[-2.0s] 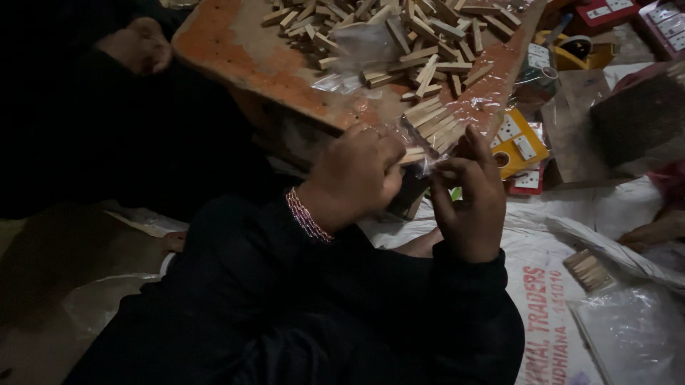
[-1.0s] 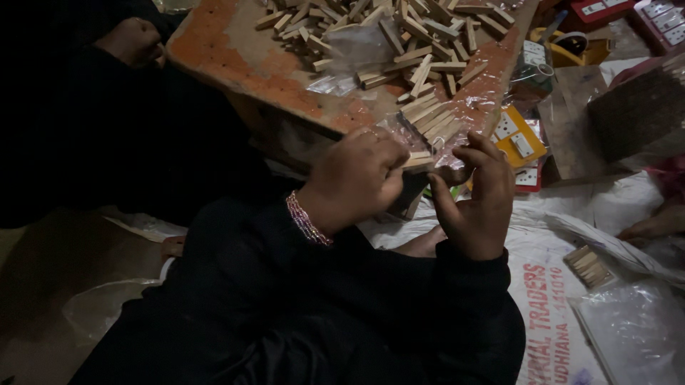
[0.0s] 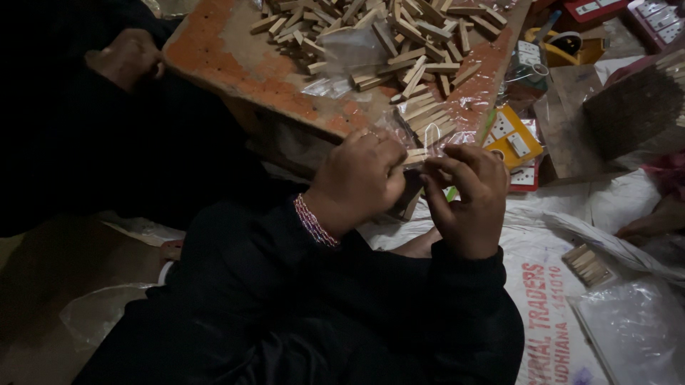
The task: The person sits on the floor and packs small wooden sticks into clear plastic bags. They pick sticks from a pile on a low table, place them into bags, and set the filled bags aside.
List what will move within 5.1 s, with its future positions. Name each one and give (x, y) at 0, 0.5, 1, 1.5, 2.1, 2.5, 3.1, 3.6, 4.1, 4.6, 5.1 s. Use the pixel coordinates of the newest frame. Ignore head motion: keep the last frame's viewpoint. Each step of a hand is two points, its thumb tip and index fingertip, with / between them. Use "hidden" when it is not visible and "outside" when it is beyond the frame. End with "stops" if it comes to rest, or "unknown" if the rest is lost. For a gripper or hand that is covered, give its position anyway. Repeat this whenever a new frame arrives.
left hand: (399, 169)/(398, 157) (397, 171)/(397, 157) (394, 167)/(392, 160) (396, 173)/(398, 163) (400, 172)/(409, 156) (397, 173)/(403, 160) (394, 168)/(402, 153) (402, 169)/(409, 154) (400, 170)/(412, 159) (407, 171)/(413, 161) (405, 173)/(426, 124)
right hand: (423, 178)/(434, 161) (411, 183)/(437, 144) (406, 174)/(419, 109) (402, 169)/(421, 114) (411, 173)/(426, 107) (421, 180)/(436, 117) (421, 176)/(443, 141) (416, 176)/(442, 140) (419, 179)/(442, 141) stops

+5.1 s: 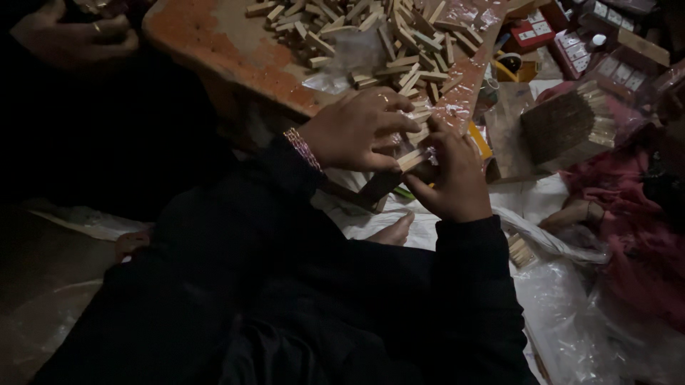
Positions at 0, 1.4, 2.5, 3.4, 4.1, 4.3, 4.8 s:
clear plastic bag with a row of wooden sticks: (420, 130) (427, 140) (431, 142) (432, 138) (433, 142) stops
small bunch of wooden sticks: (411, 160) (431, 158) (435, 154) (435, 154) (442, 149) stops
left hand: (395, 170)/(416, 127) (417, 171)/(413, 132) (415, 161)/(412, 140) (419, 155)/(418, 141) (421, 161)/(444, 122) (425, 159)/(441, 123) (428, 162)/(440, 126)
right hand: (408, 176)/(428, 143) (423, 175)/(440, 167) (432, 168)/(444, 166) (421, 165)/(446, 163) (435, 164)/(448, 168) stops

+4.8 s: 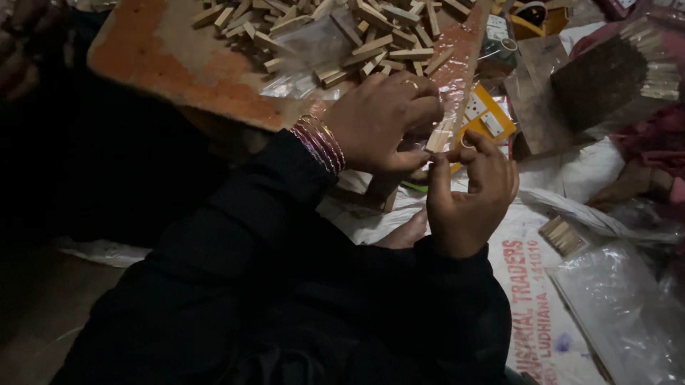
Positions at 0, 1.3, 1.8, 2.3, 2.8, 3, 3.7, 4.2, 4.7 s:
clear plastic bag with a row of wooden sticks: (430, 134) (429, 131) (428, 131) (428, 131) (427, 130) (428, 129) (425, 126) (423, 123) (415, 115)
small bunch of wooden sticks: (441, 135) (438, 123) (438, 121) (440, 118) (442, 116) (442, 114) hidden hidden hidden
left hand: (424, 157)/(433, 112) (423, 142)/(415, 126) (421, 143)/(413, 129) (420, 128)/(416, 113) (408, 134)/(411, 117) (411, 136)/(415, 114) (398, 131)/(381, 122) (406, 145)/(391, 135) (404, 148)/(401, 135)
right hand: (436, 157)/(451, 157) (419, 169)/(427, 169) (422, 169)/(432, 171) (423, 170)/(430, 170) (432, 171)/(441, 169) (433, 173)/(440, 168) (454, 168)/(461, 166) (413, 149)/(430, 120) (419, 139)/(431, 119)

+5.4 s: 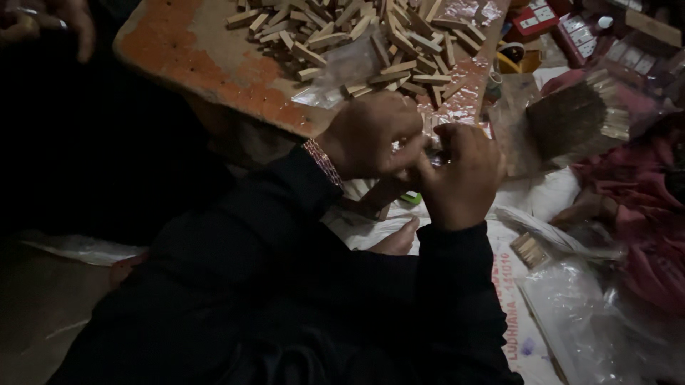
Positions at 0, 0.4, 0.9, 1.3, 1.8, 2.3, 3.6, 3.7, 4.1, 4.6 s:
left hand: (422, 139)/(405, 140) (401, 115)/(414, 101) (389, 122)/(400, 109) (397, 120)/(413, 112) (401, 125)/(411, 121) (384, 126)/(396, 124) (415, 146)/(420, 132) (409, 146)/(415, 134) (407, 144)/(414, 135) (404, 143)/(412, 133)
right hand: (419, 151)/(440, 138) (435, 162)/(465, 138) (458, 172)/(466, 160) (471, 171)/(478, 156) (470, 169)/(482, 153) (460, 175)/(471, 159) (456, 174)/(466, 162) (456, 173)/(465, 158) stops

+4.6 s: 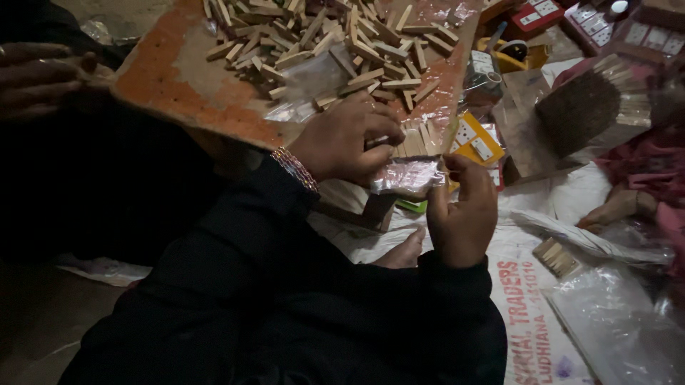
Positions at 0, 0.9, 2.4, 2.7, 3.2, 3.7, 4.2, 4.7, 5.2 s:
left hand: (384, 151)/(393, 140) (387, 151)/(393, 139) (384, 150)/(391, 140) (383, 151)/(389, 143) (375, 129)/(385, 121) outside outside (377, 203)/(373, 171) (348, 180)/(357, 162)
right hand: (440, 177)/(445, 160) (438, 176)/(437, 163) (434, 178)/(431, 157) (431, 173)/(431, 162) (436, 176)/(444, 162) (435, 173)/(451, 161) (441, 177)/(448, 168) (428, 182)/(435, 178) (422, 185)/(429, 180)

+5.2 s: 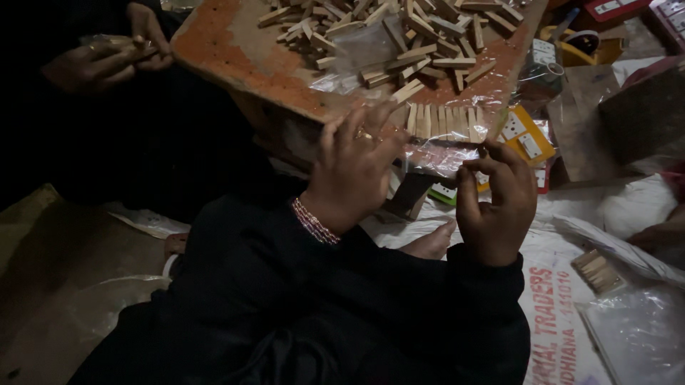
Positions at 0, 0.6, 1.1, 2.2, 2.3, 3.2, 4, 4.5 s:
left hand: (384, 159)/(396, 140) (395, 154)/(413, 139) (409, 154)/(424, 141) (424, 162)/(443, 141) (434, 163)/(450, 140) (450, 164)/(463, 138) (425, 179)/(419, 147) (348, 98)/(334, 76)
right hand: (463, 171)/(471, 166) (463, 170)/(469, 167) (461, 171)/(469, 165) (460, 171)/(466, 166) (460, 171)/(465, 167) (458, 172)/(464, 163) (462, 169)/(469, 163) (450, 167)/(457, 167)

